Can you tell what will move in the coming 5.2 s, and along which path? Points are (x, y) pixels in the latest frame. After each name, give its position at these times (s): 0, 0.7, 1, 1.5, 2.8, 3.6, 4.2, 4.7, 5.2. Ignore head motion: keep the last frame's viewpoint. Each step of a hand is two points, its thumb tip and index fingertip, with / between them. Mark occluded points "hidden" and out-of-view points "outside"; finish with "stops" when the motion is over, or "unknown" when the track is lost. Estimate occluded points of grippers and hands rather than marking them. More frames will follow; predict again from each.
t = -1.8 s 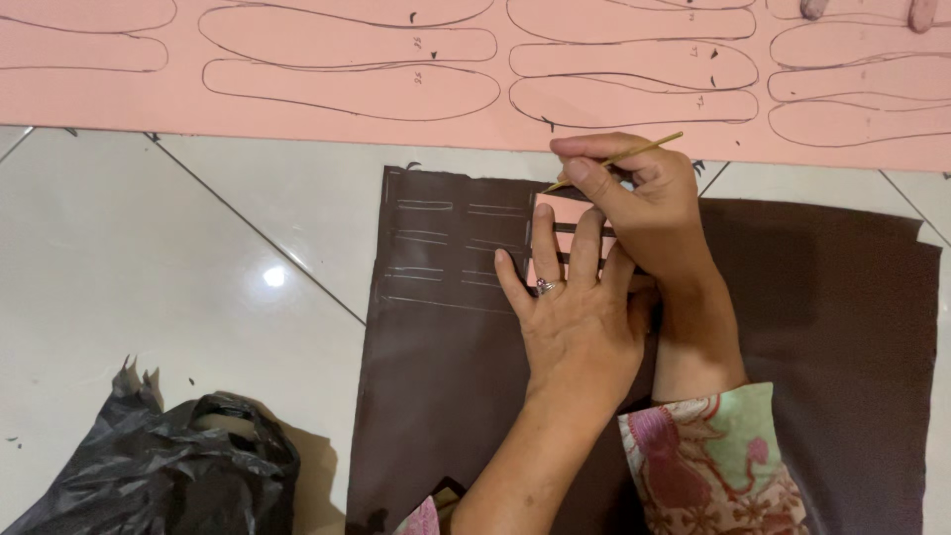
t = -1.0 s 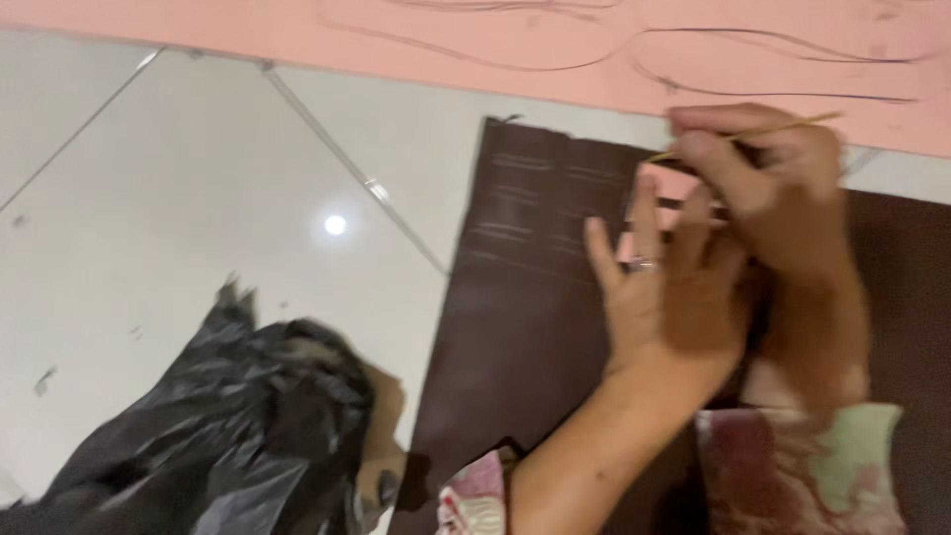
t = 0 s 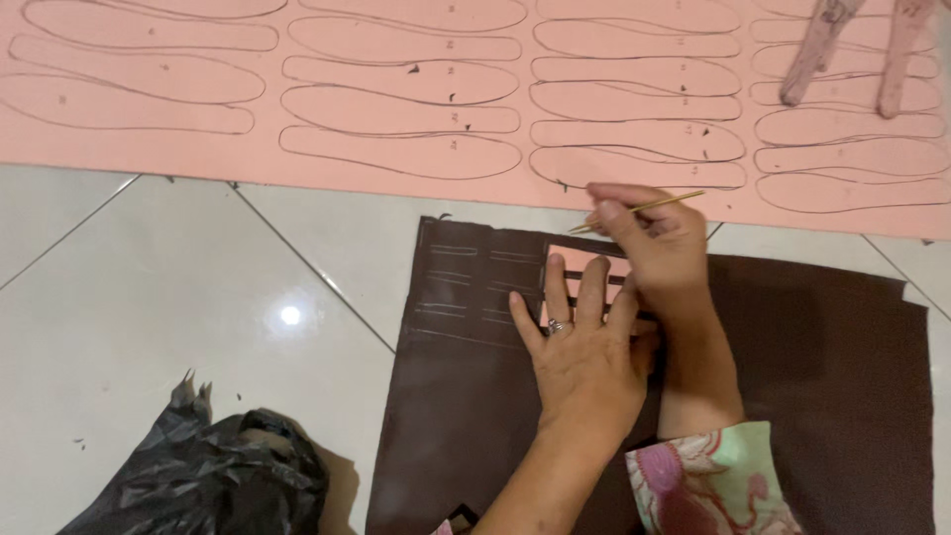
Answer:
pink slotted pattern template: (594, 297) (594, 297) (582, 311) (587, 311) (603, 319) stops
thin gold marking pen: (637, 211) (612, 223) (651, 210) (651, 208) (597, 229) (606, 227) (618, 223) (625, 223) (632, 228)
left hand: (648, 341)/(629, 280) (628, 349)/(611, 302) (626, 352)/(615, 284) (630, 340)/(618, 280) (629, 342)/(610, 304) (643, 342)/(626, 286) (648, 345)/(631, 286) (645, 348)/(629, 300) (644, 353)/(629, 320)
right hand: (605, 205)/(596, 187) (581, 220)/(573, 206) (622, 200)/(613, 185) (622, 199)/(611, 184) (566, 233)/(555, 217) (572, 231)/(558, 218) (586, 222)/(570, 218) (595, 221)/(581, 218) (601, 227)/(586, 219)

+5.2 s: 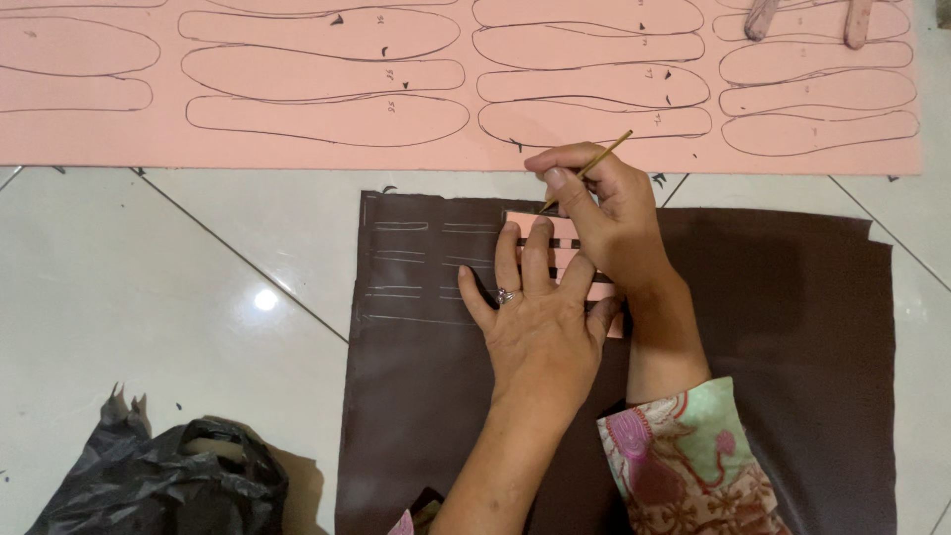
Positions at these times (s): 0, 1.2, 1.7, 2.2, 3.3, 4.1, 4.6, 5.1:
pink slotted pattern template: (563, 270) (563, 270) (563, 270) (563, 270) (563, 270) (585, 242) (605, 221) (580, 243)
thin gold marking pen: (585, 171) (576, 191) (596, 181) (581, 189) (572, 202) (626, 170) (637, 173) (612, 185)
left hand: (606, 301)/(590, 269) (615, 311)/(597, 259) (617, 307)/(597, 274) (616, 313)/(599, 264) (616, 317)/(597, 262) (451, 254)/(477, 299) (444, 250)/(471, 296) (445, 256)/(469, 301)
right hand: (553, 172)/(537, 166) (540, 196)/(523, 174) (561, 179)/(546, 167) (543, 192)/(528, 177) (535, 211)/(524, 194) (567, 194)/(594, 136) (584, 181)/(602, 154) (562, 200)/(575, 170)

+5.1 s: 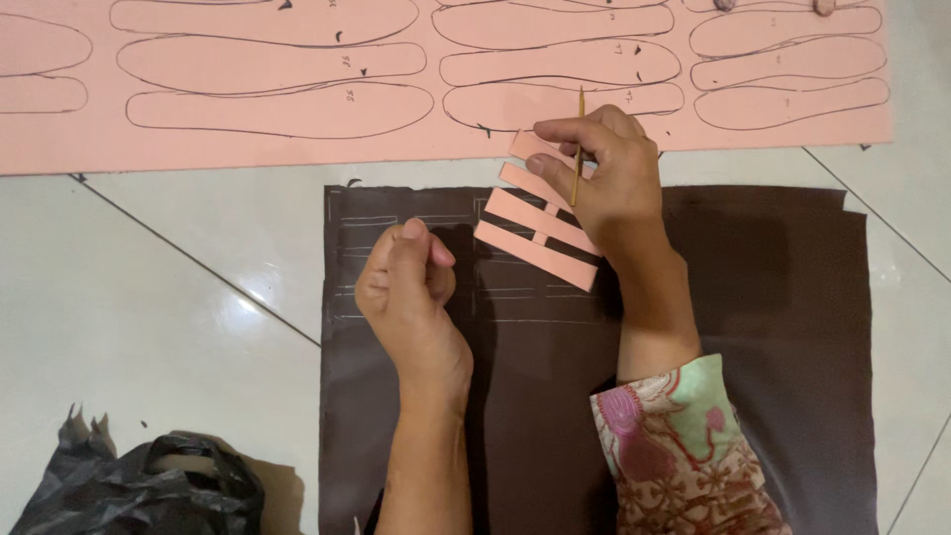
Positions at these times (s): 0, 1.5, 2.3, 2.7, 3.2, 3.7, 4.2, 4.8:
pink slotted pattern template: (551, 210) (641, 211) (673, 231) (656, 227) (669, 255) (703, 233) (848, 268) (727, 345)
thin gold marking pen: (578, 147) (701, 191) (701, 246) (682, 249) (706, 262) (732, 235) (869, 238) (805, 233)
left hand: (410, 224)/(437, 268) (403, 210)/(425, 259) (467, 226)/(457, 276) (567, 253)/(566, 221) (564, 259)/(567, 218) (585, 261)/(575, 205) (587, 250)/(575, 199) (582, 248)/(582, 214)
right hand: (529, 166)/(541, 134) (646, 181)/(670, 165) (651, 277)/(674, 221) (625, 282)/(646, 241) (643, 277)/(678, 268) (677, 249)/(706, 241) (815, 252)/(852, 247) (772, 243)/(774, 232)

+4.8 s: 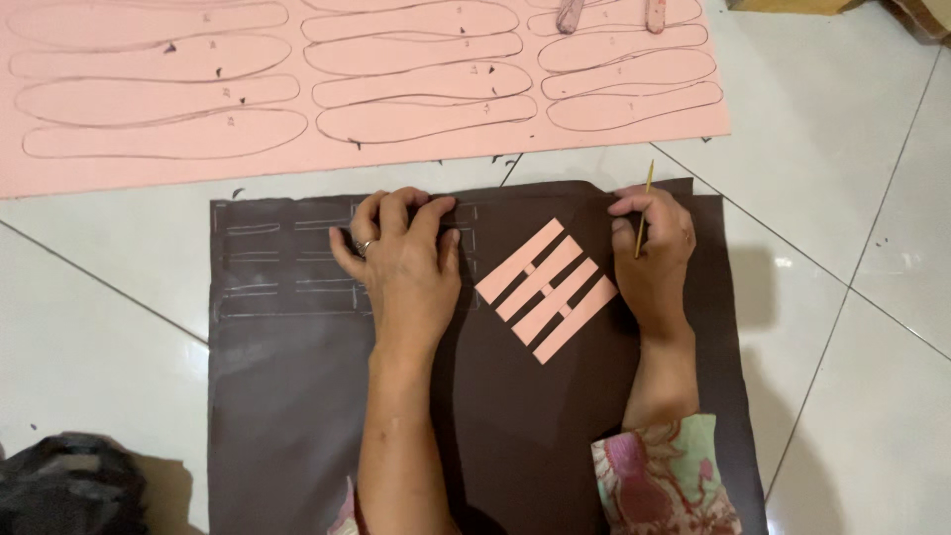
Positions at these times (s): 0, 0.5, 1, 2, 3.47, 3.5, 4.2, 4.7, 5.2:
pink slotted pattern template: (545, 290) (545, 290) (579, 274) (584, 255) stops
thin gold marking pen: (643, 210) (698, 216) (628, 239) (647, 232) (644, 230) (643, 230) (689, 225) (761, 241) (763, 228)
left hand: (455, 235)/(451, 206) (473, 240)/(466, 199) (497, 238)/(496, 211) (468, 217)/(465, 193) (515, 245)/(486, 188) (516, 247)/(487, 188) (512, 241)/(483, 194) (460, 206)/(456, 188) (457, 202)/(457, 191)
right hand: (623, 221)/(619, 211) (650, 217)/(661, 219) (580, 260)/(601, 244) (587, 245)/(619, 234) (585, 243)/(618, 229) (585, 243)/(618, 229) (636, 221)/(657, 205) (757, 225)/(770, 191) (774, 214)/(769, 185)

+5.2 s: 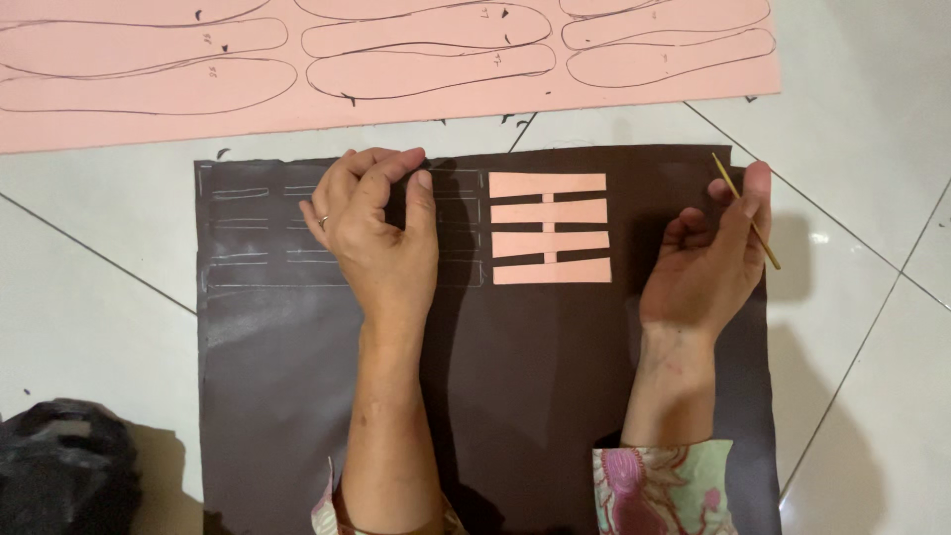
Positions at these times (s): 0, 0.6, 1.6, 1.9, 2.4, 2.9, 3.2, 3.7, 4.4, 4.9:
thin gold marking pen: (746, 211) (740, 208) (661, 209) (638, 212) (591, 166) (566, 172) (563, 177) stops
left hand: (426, 176)/(425, 165) (418, 175)/(420, 165) (505, 243)/(499, 195) (504, 238)/(502, 189) (511, 238)/(497, 176) (515, 238)/(494, 164) (514, 238)/(496, 166) stops
right hand: (757, 197)/(758, 165) (750, 189)/(742, 166) (653, 199)/(651, 179) (623, 200)/(620, 179) (576, 158)/(577, 146) (544, 168)/(543, 156) (539, 170)/(532, 164) stops

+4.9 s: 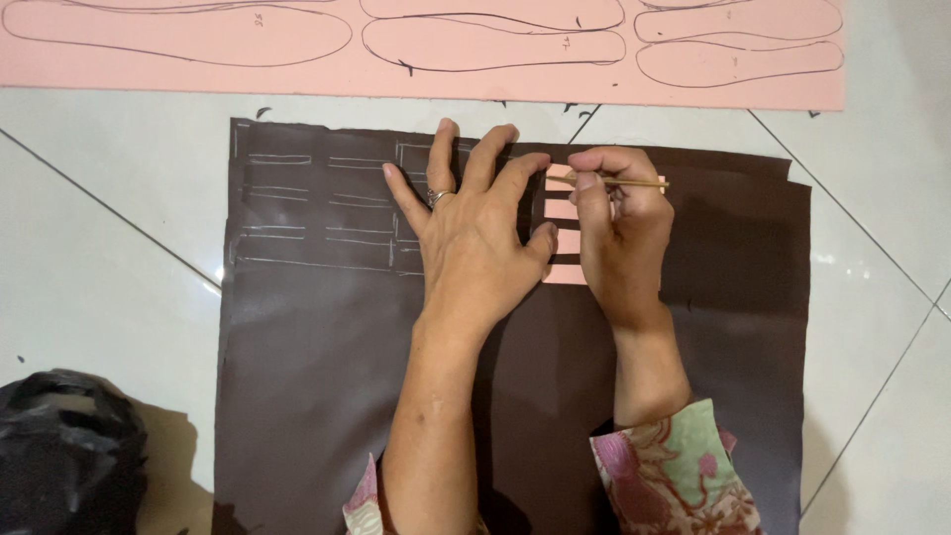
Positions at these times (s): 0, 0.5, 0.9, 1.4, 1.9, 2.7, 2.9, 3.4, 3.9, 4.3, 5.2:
thin gold marking pen: (606, 180) (609, 185) (610, 185) (628, 183) (650, 181) (636, 180) (625, 181) (621, 184) (661, 183) (639, 181) (604, 195)
left hand: (548, 237)/(541, 166) (550, 238)/(546, 169) (549, 239)/(559, 186) (545, 238)/(556, 189) stops
right hand: (585, 174)/(577, 165) (588, 177)/(581, 167) (589, 178)/(582, 168) (609, 176)/(601, 161) (629, 178)/(620, 159) (611, 176)/(608, 156) (603, 180)/(597, 160) (598, 181)/(591, 162) (639, 180)/(633, 166) (621, 174)/(620, 161) (582, 189)/(571, 181)

